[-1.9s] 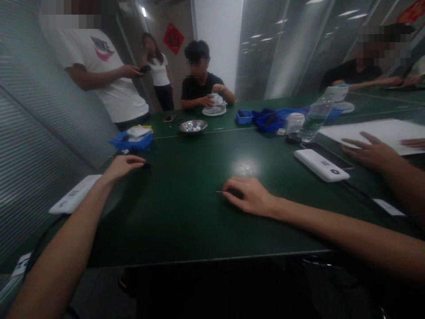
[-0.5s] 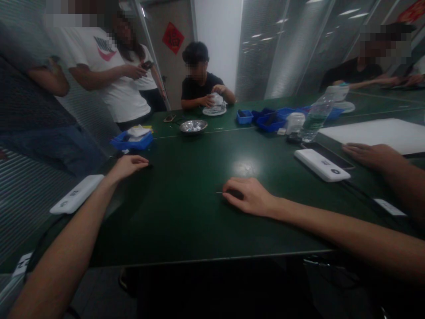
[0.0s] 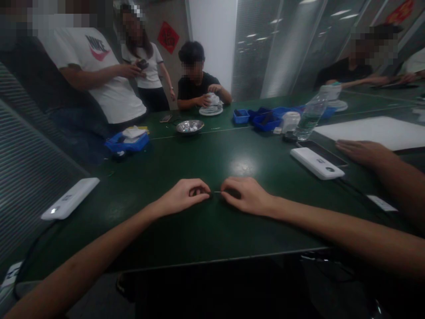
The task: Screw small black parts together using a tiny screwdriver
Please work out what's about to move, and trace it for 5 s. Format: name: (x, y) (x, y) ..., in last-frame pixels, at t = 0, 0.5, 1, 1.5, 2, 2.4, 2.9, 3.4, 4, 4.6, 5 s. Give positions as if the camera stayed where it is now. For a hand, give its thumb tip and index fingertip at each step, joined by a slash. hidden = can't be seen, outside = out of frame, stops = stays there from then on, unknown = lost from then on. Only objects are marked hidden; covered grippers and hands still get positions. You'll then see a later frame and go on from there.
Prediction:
small black plastic part: (211, 194) (211, 198) (212, 198) (215, 200) (211, 199) (200, 190) (148, 163) (149, 167) stops
left hand: (208, 196)/(209, 194) (211, 202)/(212, 199) (211, 200)/(212, 197) (214, 202)/(215, 200) (214, 207)/(217, 198) (198, 192)/(203, 188) (152, 165)/(155, 160) (204, 212)/(201, 205) (156, 164)/(151, 164) (150, 164)/(147, 161) (150, 166)/(146, 164)

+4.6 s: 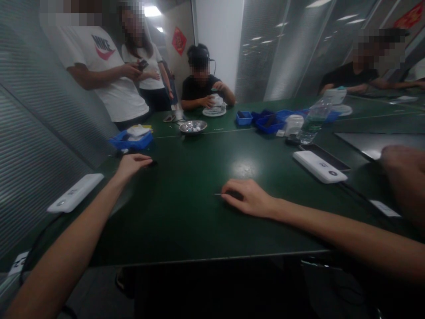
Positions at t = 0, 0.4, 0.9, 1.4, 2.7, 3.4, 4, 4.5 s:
tiny screwdriver: (222, 194) (222, 195) (222, 195) (222, 196) (222, 195) (223, 194) (223, 189) (228, 186)
small black plastic part: (153, 164) (152, 164) (154, 164) (154, 166) (168, 169) (212, 194) (215, 193) (209, 190)
left hand: (153, 162)/(150, 159) (153, 164)/(149, 162) (153, 164)/(150, 162) (157, 167)/(154, 163) (171, 169)/(168, 169) (209, 197)/(212, 194) (213, 200)/(218, 183) (205, 195)/(211, 189)
right hand: (226, 198)/(224, 195) (226, 199)/(224, 196) (225, 199)/(224, 196) (225, 199)/(223, 196) (225, 198)/(224, 196) (226, 197)/(225, 195) (226, 194)/(224, 191) (230, 188)/(230, 188)

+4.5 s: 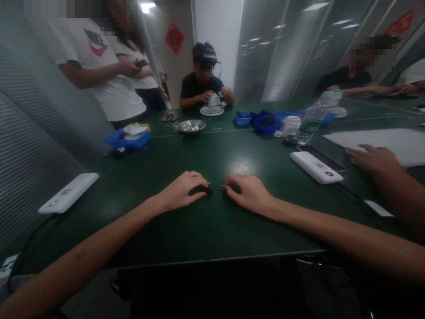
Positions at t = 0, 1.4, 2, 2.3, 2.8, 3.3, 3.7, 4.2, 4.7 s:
small black plastic part: (207, 191) (144, 166) (144, 166) (144, 166) (145, 165) (145, 165) stops
left hand: (202, 195)/(209, 189) (137, 163)/(134, 161) (142, 162)/(141, 159) (142, 163)/(142, 160) (145, 164)/(145, 161) (145, 166)/(144, 163) (144, 167)/(143, 163) (145, 166)/(145, 162) (148, 165)/(148, 164)

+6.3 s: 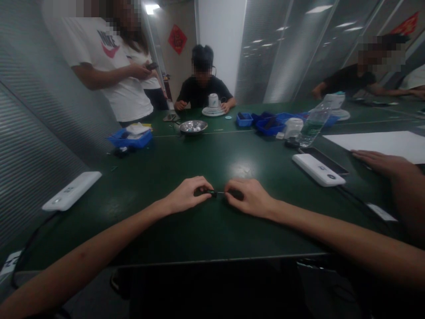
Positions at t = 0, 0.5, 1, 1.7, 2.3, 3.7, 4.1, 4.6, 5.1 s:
small black plastic part: (213, 194) (216, 197) (215, 198) (209, 197) (155, 165) stops
left hand: (211, 197)/(214, 194) (213, 200)/(217, 196) (211, 200)/(218, 195) (207, 200)/(213, 195) (153, 169)/(154, 164) (154, 167)/(155, 162) stops

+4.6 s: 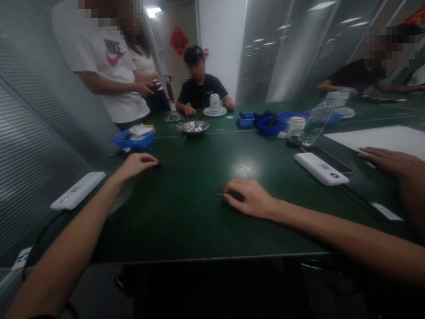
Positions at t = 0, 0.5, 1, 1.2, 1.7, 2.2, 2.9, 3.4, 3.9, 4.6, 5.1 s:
small black plastic part: (158, 166) (158, 165) (160, 165) (168, 166) (215, 193) (215, 194) (217, 198) (209, 192) (167, 164) (208, 190) (213, 194)
tiny green circuit board: hidden hidden hidden hidden hidden hidden hidden (209, 191) (168, 163) (208, 188) (212, 192)
left hand: (157, 165)/(157, 163) (158, 164)/(157, 163) (160, 165)/(160, 164) (168, 167)/(168, 166) (214, 191)/(219, 193) (213, 197)/(216, 195) (218, 201)/(218, 197) (206, 193)/(212, 192) (168, 167)/(168, 163) (205, 192)/(208, 189) (212, 197)/(214, 194)

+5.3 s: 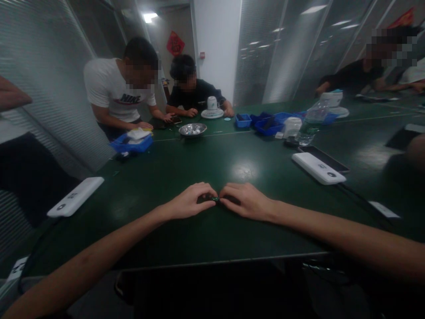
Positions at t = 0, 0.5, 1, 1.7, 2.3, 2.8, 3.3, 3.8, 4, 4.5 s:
small black plastic part: (216, 201) (214, 198) (214, 199) (212, 197) (150, 170) (150, 171) (150, 171) (151, 170) (151, 170) (172, 172)
left hand: (215, 203)/(217, 200) (214, 202)/(216, 199) (216, 204)/(218, 200) (210, 198)/(216, 196) (148, 173)/(150, 168) (144, 165)/(143, 164) (148, 168)/(150, 167) (150, 170)/(151, 169) (149, 172)/(151, 170) (169, 175)/(174, 174)

